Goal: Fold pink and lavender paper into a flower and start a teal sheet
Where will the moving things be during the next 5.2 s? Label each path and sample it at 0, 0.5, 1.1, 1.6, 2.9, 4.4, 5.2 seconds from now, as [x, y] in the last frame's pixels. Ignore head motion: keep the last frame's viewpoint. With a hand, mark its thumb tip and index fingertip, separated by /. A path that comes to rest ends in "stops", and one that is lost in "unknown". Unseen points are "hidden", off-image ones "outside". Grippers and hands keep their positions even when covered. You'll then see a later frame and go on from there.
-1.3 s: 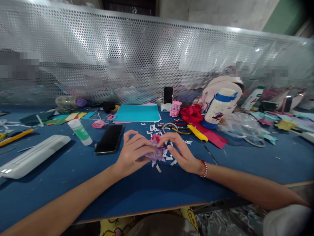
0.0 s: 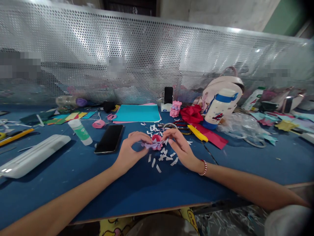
lavender folded paper star: [152, 145] [151, 143] [151, 146] [151, 146] [151, 147] [168, 133] [157, 133]
left hand: [149, 146]/[152, 145] [150, 145]/[149, 135] [153, 147]/[152, 145] [152, 148]/[152, 147] [153, 143]/[150, 143] [155, 142]/[158, 132] [153, 141]/[156, 140]
right hand: [170, 139]/[164, 136] [169, 143]/[161, 140] [162, 149]/[157, 144] [161, 150]/[158, 145] [166, 142]/[162, 138] [171, 130]/[173, 129] [161, 130]/[161, 129]

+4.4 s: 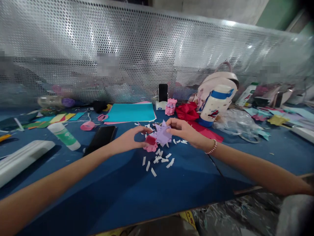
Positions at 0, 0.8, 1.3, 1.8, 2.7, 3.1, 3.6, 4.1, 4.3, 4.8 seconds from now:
lavender folded paper star: [162, 134] [151, 134] [147, 135] [148, 140] stops
pink paper flower with red center: [150, 143] [150, 145] [149, 146] [150, 149] stops
left hand: [149, 144]/[152, 133] [147, 143]/[150, 142] [145, 143]/[147, 138] [142, 145]/[144, 144] [144, 144]/[143, 143] [144, 145]/[142, 144] [140, 144]/[144, 139] [138, 146]/[145, 128] stops
right hand: [165, 131]/[167, 130] [155, 131]/[156, 130] [150, 131]/[152, 131] [151, 136]/[154, 136] stops

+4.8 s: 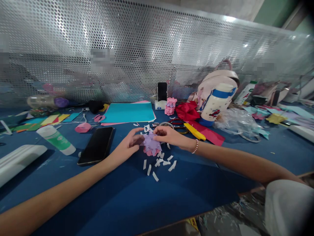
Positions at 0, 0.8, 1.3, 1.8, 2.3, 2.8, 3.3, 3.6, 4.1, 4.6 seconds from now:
left hand: [140, 148]/[145, 130] [148, 150]/[151, 132] [149, 150]/[153, 136] [148, 150]/[152, 137] stops
right hand: [151, 139]/[154, 137] [152, 140]/[154, 138] [154, 141]/[153, 137] [153, 138]/[153, 135] [151, 156]/[151, 139] [149, 155]/[150, 141] [148, 153]/[150, 140] [153, 155]/[151, 142] [157, 151]/[155, 139] [156, 152]/[154, 143]

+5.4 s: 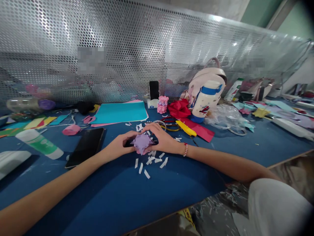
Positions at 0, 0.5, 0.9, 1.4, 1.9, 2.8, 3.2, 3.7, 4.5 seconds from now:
lavender folded paper star: [142, 142] [139, 137] [141, 136] [142, 138] [142, 138] [146, 143] [147, 149] stops
pink paper flower with red center: [144, 151] [141, 146] [142, 145] [143, 146] [143, 145] [140, 145] [142, 147] stops
left hand: [139, 149]/[143, 136] [139, 143]/[140, 132] [142, 140]/[141, 134] [145, 145]/[145, 137] [145, 147]/[140, 131] [144, 151]/[141, 139] [144, 155]/[144, 143] [144, 155]/[145, 146] [146, 155]/[146, 143]
right hand: [144, 153]/[142, 134] [147, 142]/[147, 140] [144, 145]/[147, 142] [144, 144]/[144, 137] [144, 144]/[146, 138] [148, 140]/[145, 134] [148, 151]/[145, 146] [147, 148]/[148, 148] [146, 146]/[147, 146]

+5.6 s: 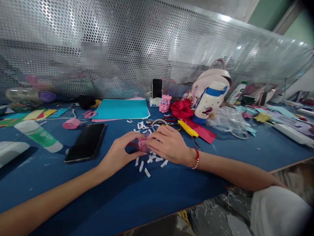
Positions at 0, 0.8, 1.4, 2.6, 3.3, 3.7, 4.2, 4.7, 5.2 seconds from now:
lavender folded paper star: [147, 146] [146, 144] [146, 144] [154, 143] [155, 151] [156, 156] [155, 156] [156, 155] [155, 153]
pink paper flower with red center: [143, 144] [142, 144] [142, 145] [147, 149] [148, 152] [149, 155] [149, 155] [149, 155] [148, 150]
left hand: [146, 151]/[146, 139] [146, 150]/[146, 139] [145, 151]/[145, 139] [147, 156]/[150, 145] [148, 160]/[149, 145] [149, 162]/[150, 148] [149, 163]/[150, 144] [147, 163]/[155, 151] [142, 159]/[154, 155]
right hand: [148, 145]/[148, 142] [148, 143]/[147, 142] [149, 143]/[147, 141] [153, 134]/[151, 136] [153, 147]/[154, 146] [151, 149]/[153, 149] [150, 151]/[147, 141] [152, 137]/[153, 134] [154, 146]/[154, 144]

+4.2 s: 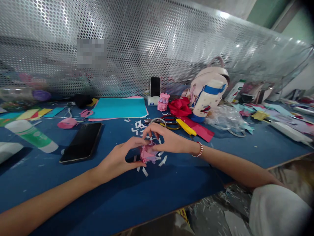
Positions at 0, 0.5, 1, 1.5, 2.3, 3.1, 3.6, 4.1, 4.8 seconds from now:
lavender folded paper star: [153, 155] [154, 154] [152, 152] [154, 156] [154, 155] [155, 159] [156, 161] [151, 150] [146, 146]
pink paper flower with red center: [146, 154] [147, 154] [145, 149] [146, 153] [147, 152] [147, 154] [147, 153] [145, 148] [140, 140]
left hand: [147, 163]/[148, 143] [145, 163]/[153, 150] [139, 158]/[152, 155] [140, 161]/[153, 157] [143, 160]/[152, 153] [139, 167]/[154, 173] [137, 171]/[154, 176] [139, 158]/[154, 157] [146, 147]/[141, 131]
right hand: [147, 150]/[145, 140] [149, 136]/[150, 133] [151, 145]/[151, 143] [151, 148]/[151, 147] [148, 146]/[152, 141] [154, 151]/[154, 149] [152, 153]/[153, 151] [148, 144]/[151, 145] [146, 143]/[147, 143]

